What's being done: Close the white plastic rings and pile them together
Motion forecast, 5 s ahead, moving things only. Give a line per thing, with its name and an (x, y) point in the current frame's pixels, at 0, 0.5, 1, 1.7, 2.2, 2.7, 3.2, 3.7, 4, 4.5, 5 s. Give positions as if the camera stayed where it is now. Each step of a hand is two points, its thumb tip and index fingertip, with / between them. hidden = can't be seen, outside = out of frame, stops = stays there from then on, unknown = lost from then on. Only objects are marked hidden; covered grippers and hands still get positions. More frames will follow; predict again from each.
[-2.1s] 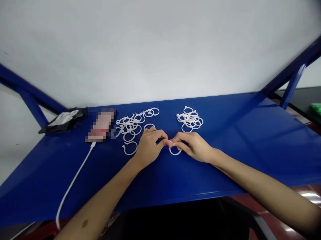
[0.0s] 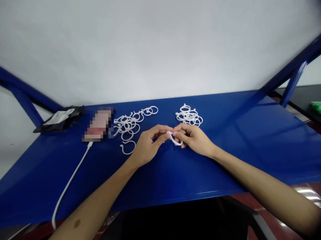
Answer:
white plastic ring: (176, 138) (174, 135) (173, 146) (197, 113) hidden hidden hidden hidden hidden hidden hidden
white plastic ring: (153, 110) (153, 110) (153, 110) (159, 112) (170, 131) (170, 144) (175, 133) (195, 112) hidden hidden hidden
white plastic ring: (147, 111) (147, 111) (147, 111) (147, 111) (147, 111) (147, 111) (147, 111) (151, 114) (157, 123) (173, 129) (173, 143)
left hand: (170, 134)/(171, 130) (170, 135)/(167, 132) (167, 135)/(167, 136) (159, 117)/(159, 119) (167, 132)/(165, 134) (168, 133)/(164, 132) (164, 126)/(162, 118) (153, 125)/(156, 116) (157, 127)/(161, 125) (172, 140)/(178, 139) (170, 133)/(166, 132)
right hand: (172, 133)/(172, 136) (177, 130)/(172, 127) (172, 140)/(171, 142) (194, 109)/(192, 109) (174, 134)/(171, 129) (171, 139)/(171, 139) (178, 127)/(176, 128) (194, 107)/(192, 108) (192, 108)/(190, 110) (176, 128)/(174, 124) (172, 137)/(173, 138)

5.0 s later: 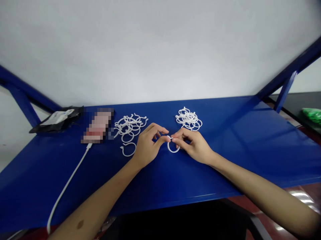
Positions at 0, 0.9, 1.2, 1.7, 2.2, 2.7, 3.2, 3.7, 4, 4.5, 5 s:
white plastic ring: (174, 145) (192, 120) hidden hidden hidden hidden hidden hidden hidden hidden hidden
white plastic ring: (142, 122) (146, 124) (151, 124) (168, 130) (173, 138) (171, 139) (172, 152) (191, 123) (189, 121) hidden hidden
white plastic ring: hidden hidden hidden hidden hidden hidden hidden hidden hidden (143, 123) (156, 125)
left hand: (171, 135)/(167, 135) (148, 126)/(146, 129) (150, 127)/(150, 129) (169, 137)/(168, 140) (167, 136)/(170, 129) (167, 136)/(165, 139) (167, 142)/(167, 144) (146, 127)/(144, 124) (146, 127)/(145, 124) (145, 127)/(147, 125) (155, 127)/(156, 124)
right hand: (173, 139)/(173, 140) (192, 115)/(191, 116) (193, 115)/(191, 115) (172, 139)/(170, 135) (171, 143)/(172, 145) (173, 137)/(174, 134) (173, 147)/(171, 151) (189, 118)/(189, 119) (187, 116)/(185, 115) (184, 122)/(181, 120) (176, 133)/(173, 130)

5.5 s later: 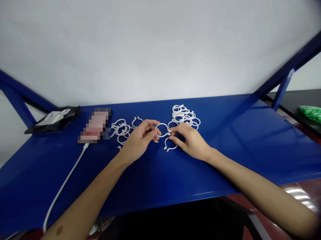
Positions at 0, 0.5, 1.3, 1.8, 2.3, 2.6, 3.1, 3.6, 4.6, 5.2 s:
white plastic ring: (171, 143) (168, 140) (170, 154) (190, 122) (184, 122) (184, 121) hidden hidden hidden hidden
white plastic ring: (162, 130) (146, 134) (142, 136) (142, 136) (156, 141) (157, 139) (165, 138) (169, 152) (196, 119) hidden
white plastic ring: (138, 123) (138, 123) (138, 123) (138, 123) (138, 123) (138, 123) (138, 123) (138, 123) (150, 125) (169, 134)
left hand: (157, 129)/(160, 124) (144, 127)/(148, 127) (169, 139)/(166, 144) (152, 134)/(151, 130) (157, 148)/(165, 136) (156, 144)/(156, 146) (161, 137)/(161, 137) (162, 140)/(165, 139) (151, 129)/(152, 131) (172, 145)/(173, 144)
right hand: (170, 137)/(169, 134) (172, 145)/(171, 147) (170, 149)/(170, 151) (187, 116)/(188, 118) (182, 118)/(185, 120) (183, 117)/(186, 120) (170, 139)/(166, 133) (169, 148)/(168, 151) (196, 113)/(196, 114) (172, 133)/(173, 134)

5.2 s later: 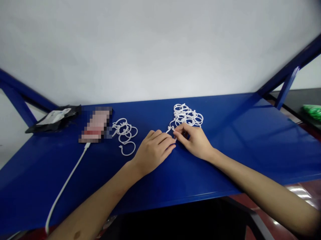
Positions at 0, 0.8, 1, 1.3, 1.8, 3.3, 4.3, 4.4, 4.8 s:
white plastic ring: (172, 133) (174, 151) (175, 133) (195, 115) hidden hidden hidden hidden hidden
white plastic ring: hidden hidden hidden hidden hidden (167, 133) (172, 143) (173, 145) (174, 137)
left hand: (174, 144)/(175, 144) (169, 140)/(167, 136) (160, 130)/(156, 124) (143, 130)/(141, 126) (140, 127)/(143, 122) (152, 129)/(155, 128) (166, 138)/(168, 133) (167, 139)/(169, 133) (165, 135)/(165, 136)
right hand: (174, 133)/(175, 133) (173, 146)/(169, 149) (177, 129)/(175, 130) (195, 109)/(191, 109) (194, 109)/(191, 109) (170, 136)/(173, 138) (172, 139)/(175, 140) (173, 140)/(175, 141) (178, 132)/(167, 129)

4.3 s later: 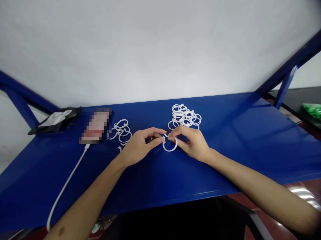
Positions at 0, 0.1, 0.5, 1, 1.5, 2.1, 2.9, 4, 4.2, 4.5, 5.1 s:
white plastic ring: (170, 143) (171, 145) (172, 137) (171, 144) (169, 150) (191, 118) hidden hidden hidden hidden hidden
white plastic ring: hidden hidden hidden hidden (151, 141) (148, 141) (166, 140) (169, 153) (171, 136) (191, 112) hidden
white plastic ring: (122, 124) (122, 124) (122, 124) (122, 124) (122, 124) (122, 124) (122, 124) (122, 124) (122, 124) (125, 124) (131, 125)
left hand: (164, 138)/(166, 133) (165, 139)/(167, 133) (163, 135)/(163, 137) (164, 136)/(166, 134) (167, 138)/(164, 141) (145, 135)/(150, 131) (162, 135)/(161, 134) (169, 142)/(164, 147) (160, 131)/(156, 130) (131, 126)/(129, 121) (132, 126)/(135, 124)
right hand: (170, 140)/(173, 140) (170, 141)/(173, 141) (176, 133)/(165, 129) (169, 138)/(169, 137) (169, 145)/(172, 147) (189, 112)/(188, 115) (170, 138)/(167, 134) (169, 148)/(168, 150) (173, 132)/(171, 133) (191, 108)/(190, 110) (190, 110)/(188, 111)

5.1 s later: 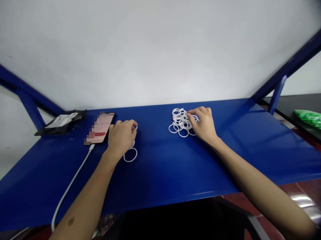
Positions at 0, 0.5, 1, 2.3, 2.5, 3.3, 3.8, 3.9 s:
white plastic ring: (133, 127) (162, 136) (171, 138) (181, 127) (191, 121) hidden hidden hidden
white plastic ring: hidden hidden hidden hidden hidden (142, 144) (151, 140) (155, 139)
white plastic ring: hidden hidden hidden hidden hidden (131, 150) (142, 148) (147, 148)
white plastic ring: (130, 155) (130, 157) (130, 157) (130, 157) (130, 157) (130, 163) stops
left hand: (134, 128)/(137, 127) (157, 132)/(159, 130) (163, 132)/(163, 131) (141, 130)/(145, 128) (134, 136)/(139, 132) (140, 133)/(151, 129) (151, 135)/(149, 137) (154, 134)/(152, 137)
right hand: (189, 113)/(187, 115) (169, 140)/(165, 131) (173, 142)/(166, 142) (181, 122)/(180, 123) (190, 115)/(188, 115) (179, 126)/(176, 123) (174, 134)/(169, 132) (170, 138)/(167, 135)

